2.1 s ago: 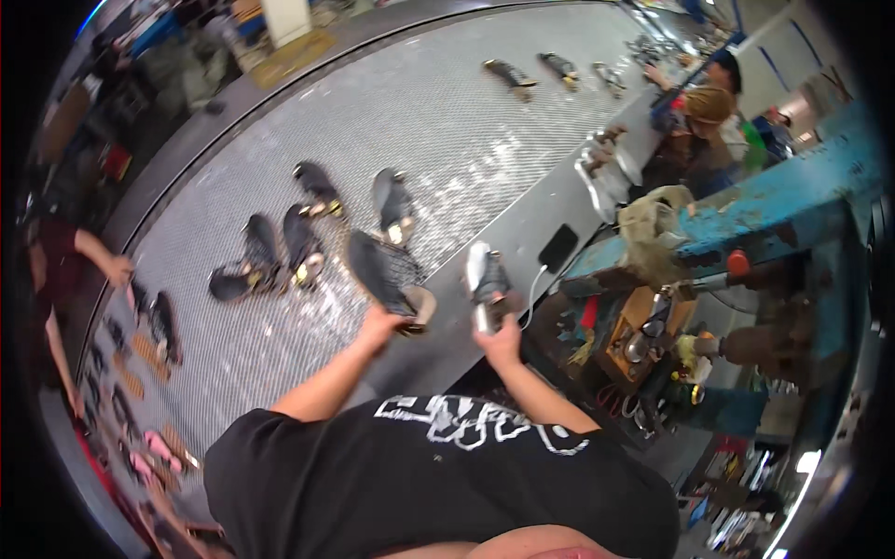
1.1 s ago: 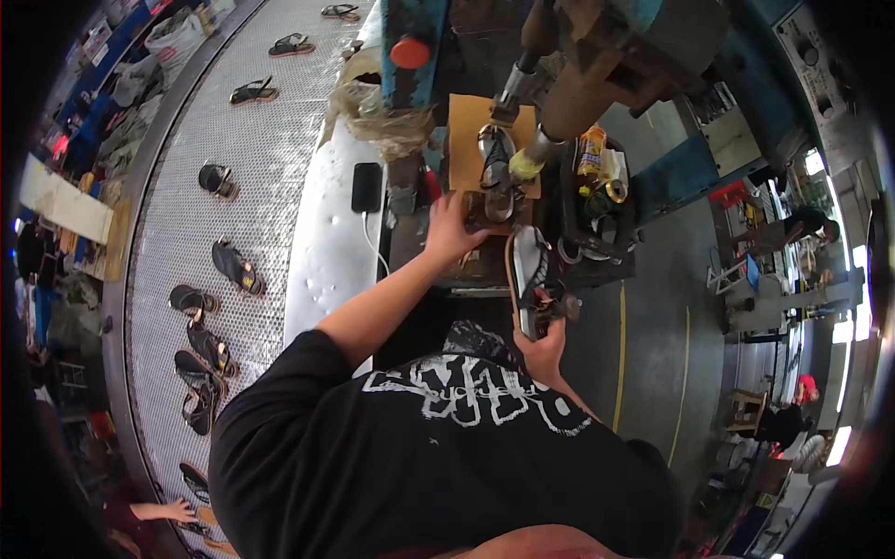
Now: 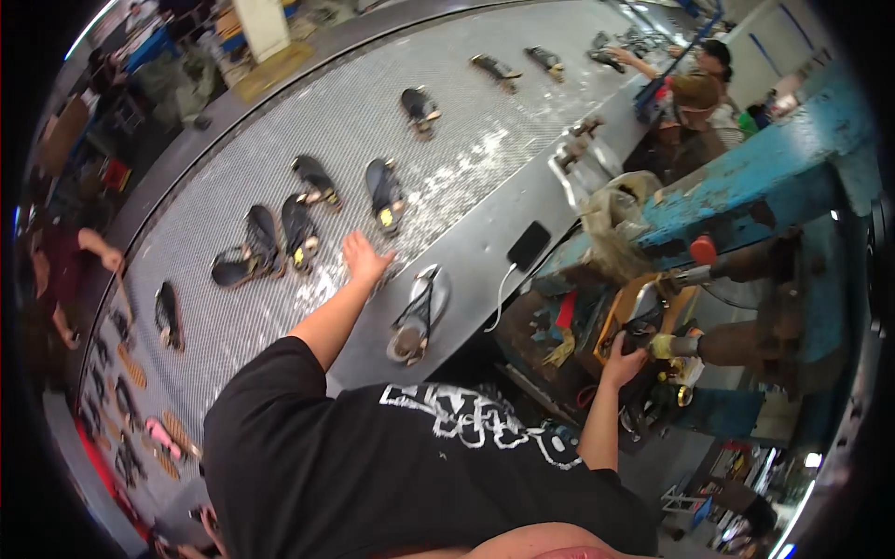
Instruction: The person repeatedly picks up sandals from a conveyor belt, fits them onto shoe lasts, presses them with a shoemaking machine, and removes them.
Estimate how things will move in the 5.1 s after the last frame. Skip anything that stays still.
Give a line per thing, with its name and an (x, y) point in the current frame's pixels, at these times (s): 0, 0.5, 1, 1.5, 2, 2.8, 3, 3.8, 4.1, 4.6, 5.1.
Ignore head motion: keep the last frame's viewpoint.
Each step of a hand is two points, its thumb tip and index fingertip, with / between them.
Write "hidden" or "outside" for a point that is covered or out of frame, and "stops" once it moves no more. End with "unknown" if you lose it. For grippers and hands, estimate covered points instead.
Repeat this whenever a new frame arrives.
silver metal shoe last: (643, 316) (613, 331) (489, 344) (584, 375) (636, 315) (612, 337) (545, 351) (574, 380) (618, 339) (627, 330) (627, 330)
silver metal shoe last: (414, 319) (414, 319) (414, 319) (414, 319) (414, 319) (414, 319) (414, 319) (414, 319) (414, 319) (414, 319) (398, 326)
black thong sandal: (643, 321) (614, 333) (467, 191) (431, 141) stops
black thong sandal: (385, 193) (402, 205) (430, 233) (574, 368) (634, 316) (615, 337) (552, 344) (468, 138) stops
black thong sandal: (299, 231) (299, 231) (299, 231) (299, 231) (299, 231) (308, 238) (365, 322) (569, 382) (617, 341) (630, 327) (630, 327)
black thong sandal: (316, 180) (316, 180) (316, 180) (316, 180) (316, 180) (316, 180) (316, 180) (316, 180) (316, 180) (316, 180) (333, 273)
left hand: (387, 252)/(358, 230) (386, 223)/(389, 217) (447, 263)/(462, 257) (556, 395)/(559, 381) (388, 301)/(383, 287) (313, 259)/(313, 255) (380, 351)/(394, 339) (556, 410)/(563, 388) (530, 384)/(540, 362) (347, 202)/(331, 166) (316, 287)/(314, 278)
right hand: (622, 333)/(640, 341) (586, 352)/(611, 347) (495, 388)/(511, 353) (550, 406)/(584, 386) (609, 340)/(628, 338) (582, 361)/(612, 355) (527, 382)/(556, 365) (535, 421)/(564, 402) (581, 361)/(611, 352) (447, 402)/(451, 402) (397, 379)/(419, 345)

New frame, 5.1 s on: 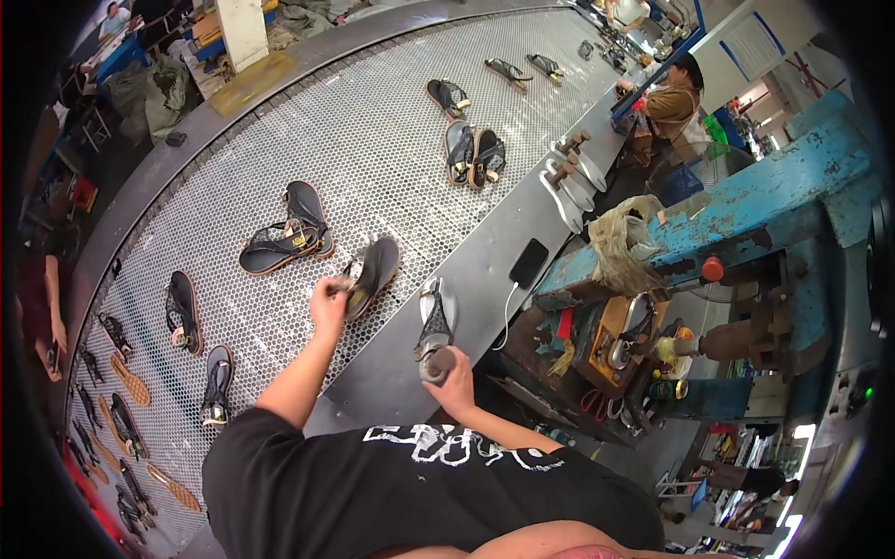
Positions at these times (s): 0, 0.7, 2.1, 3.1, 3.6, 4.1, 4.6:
silver metal shoe last: (632, 330) (632, 330) (557, 365) (441, 358) stops
silver metal shoe last: (435, 330) (471, 329) (633, 354) (638, 338) (546, 364) (553, 425) (612, 449)
black thong sandal: (435, 324) (461, 314) (412, 122) stops
black thong sandal: (635, 327) (635, 327) (557, 369) (442, 359) stops
black thong sandal: (369, 277) (433, 342) (626, 354) (639, 340) (530, 340) (393, 164) (393, 164)
black thong sandal: (308, 215) (308, 215) (308, 215) (331, 193) (474, 418) (512, 340) (605, 385)
left hand: (341, 291)/(340, 281) (441, 366)/(455, 361) (513, 404)/(533, 376) (349, 218)/(329, 229) (482, 410)/(495, 401) (502, 349)/(494, 329) (553, 381)/(564, 381)
right hand: (426, 383)/(451, 348) (458, 369)/(490, 325) (594, 374)/(622, 366) (610, 359)/(640, 360) (530, 393)/(552, 366) (537, 458)/(556, 424) (585, 482)/(599, 449)

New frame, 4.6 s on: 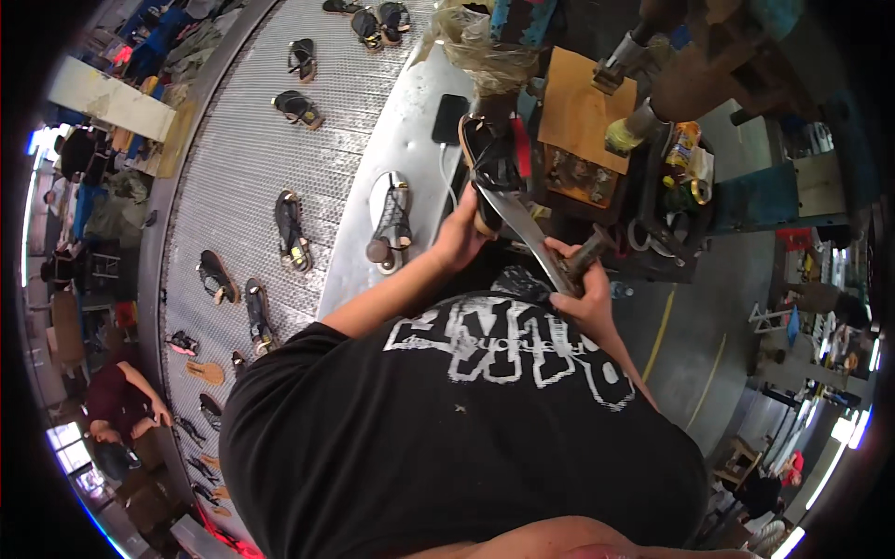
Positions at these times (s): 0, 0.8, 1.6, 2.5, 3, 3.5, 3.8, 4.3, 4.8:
silver metal shoe last: (390, 221) (390, 221) (390, 221) (437, 223) (620, 269) (581, 130) (601, 129) (600, 142) (399, 244)
silver metal shoe last: (524, 231) (585, 170) (577, 144) (577, 144) (586, 131) (380, 259) (357, 280) stops
black thong sandal: (488, 161) (583, 173) (577, 139) (577, 139) (588, 128) (381, 257) (354, 281) stops
black thong sandal: (291, 229) (291, 229) (304, 204) (420, 184) (616, 272) (583, 130) (607, 128) (607, 142) (368, 137)
black thong sandal: (259, 316) (259, 316) (259, 316) (259, 316) (259, 316) (259, 316) (259, 316) (270, 278) (340, 210)
left hand: (470, 189)/(497, 187) (536, 225)/(543, 208) (320, 231)/(303, 231) (449, 225)/(461, 214) (587, 194)/(586, 143) (410, 307)/(389, 270) (332, 309)/(304, 291) (289, 303)/(275, 300) (372, 221)/(387, 213)
right hand: (556, 297)/(563, 252) (565, 219)/(597, 190) (395, 297)/(401, 249) (461, 299)/(473, 254) (583, 313)/(618, 284) (562, 182)/(588, 154) (589, 159)/(619, 152) (583, 177)/(616, 162) (435, 304)/(440, 254)

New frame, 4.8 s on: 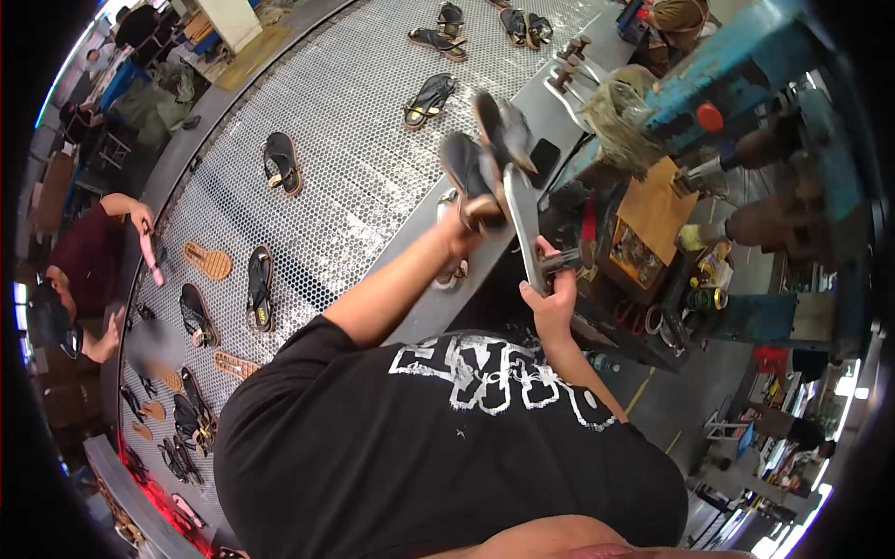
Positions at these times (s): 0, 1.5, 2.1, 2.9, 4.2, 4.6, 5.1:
silver metal shoe last: (526, 224) (660, 210) (558, 244) (604, 267) (642, 222) stops
silver metal shoe last: (450, 252) (450, 252) (450, 252) (450, 252) (419, 247) (435, 254) (596, 292)
black thong sandal: (450, 254) (450, 254) (450, 254) (450, 254) (437, 249) (403, 164) (364, 97)
black thong sandal: (503, 133) (414, 52) (414, 52) hidden hidden hidden hidden
black thong sandal: (471, 175) (666, 207) (568, 245) (448, 70) stops
black thong sandal: (260, 286) (263, 285) (429, 257) (595, 268) (645, 218) stops
black thong sandal: (281, 162) (281, 162) (281, 162) (281, 162) (329, 164) (387, 214) (577, 278)
left hand: (485, 199)/(498, 199) (285, 323)/(261, 325) (437, 278)/(459, 271) (596, 309)/(597, 288) (340, 190)/(334, 183) (406, 228)/(419, 217) (590, 316)/(598, 300)
right hand: (524, 285)/(547, 247) (644, 228)/(664, 234) (542, 278)/(566, 257) (579, 318)/(608, 291) (436, 296)/(457, 263) (468, 309)/(477, 265) (565, 350)/(598, 320)

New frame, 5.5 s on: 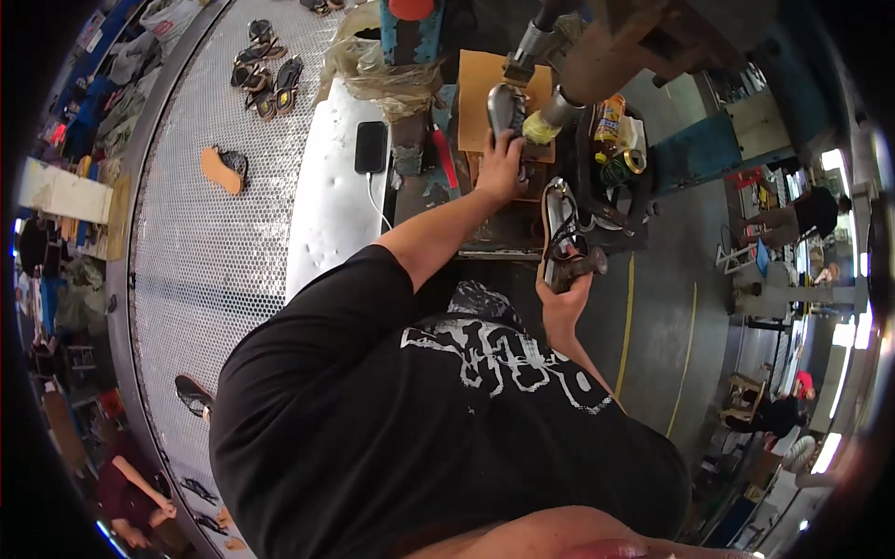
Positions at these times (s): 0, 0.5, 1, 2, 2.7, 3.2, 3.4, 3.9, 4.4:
silver metal shoe last: (506, 123) (335, 281) (317, 300) stops
silver metal shoe last: (562, 235) (511, 118) (536, 113) (387, 290) (425, 256) (439, 247) (455, 245) (485, 226) (511, 136)
black thong sandal: (509, 120) (339, 279) (319, 300) stops
black thong sandal: (559, 238) (524, 119) (558, 106) (221, 111) stops
black thong sandal: (194, 397) (194, 397) (192, 385) (290, 197) (335, 205) (414, 238) (434, 230) (471, 213) (511, 139)
left hand: (525, 179)/(517, 138) (360, 328)/(340, 305) (218, 377)/(219, 407) (328, 211)/(321, 203) (402, 243)/(382, 233) (455, 299)/(442, 260) (447, 274)/(454, 232) (478, 242)/(491, 225) (451, 270)/(457, 237)
right hand: (540, 276)/(570, 250) (505, 162)/(534, 137) (530, 145)/(563, 137) (440, 334)/(433, 283) (470, 317)/(464, 262) (471, 306)/(480, 259) (487, 312)/(498, 266) (500, 295)/(514, 250) (497, 188)/(525, 163)

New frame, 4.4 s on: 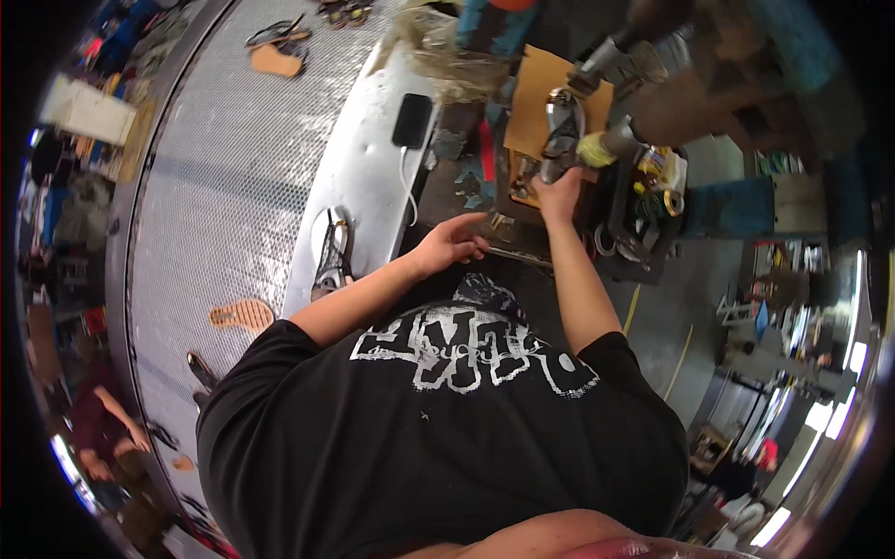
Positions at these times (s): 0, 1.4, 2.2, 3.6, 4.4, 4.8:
silver metal shoe last: (561, 136) (554, 157) stops
black thong sandal: hidden (215, 373) (215, 373) (215, 373) (248, 233) (238, 233)
black thong sandal: (217, 397) (217, 397) (217, 397) (249, 381) (259, 226) (255, 214)
bunch of black thong sandals: hidden (220, 447) (220, 447) (239, 439) (212, 277) (206, 280)
left hand: (474, 250)/(487, 219) (318, 322)/(317, 311) (228, 450)/(230, 474) (233, 454)/(232, 465) (225, 306)/(193, 306) (280, 246)/(255, 258)
right hand: (534, 180)/(566, 164) (356, 313)/(341, 283) (487, 257)/(491, 230) (534, 292)/(532, 290) (467, 330)/(464, 315) (454, 311)/(457, 299)

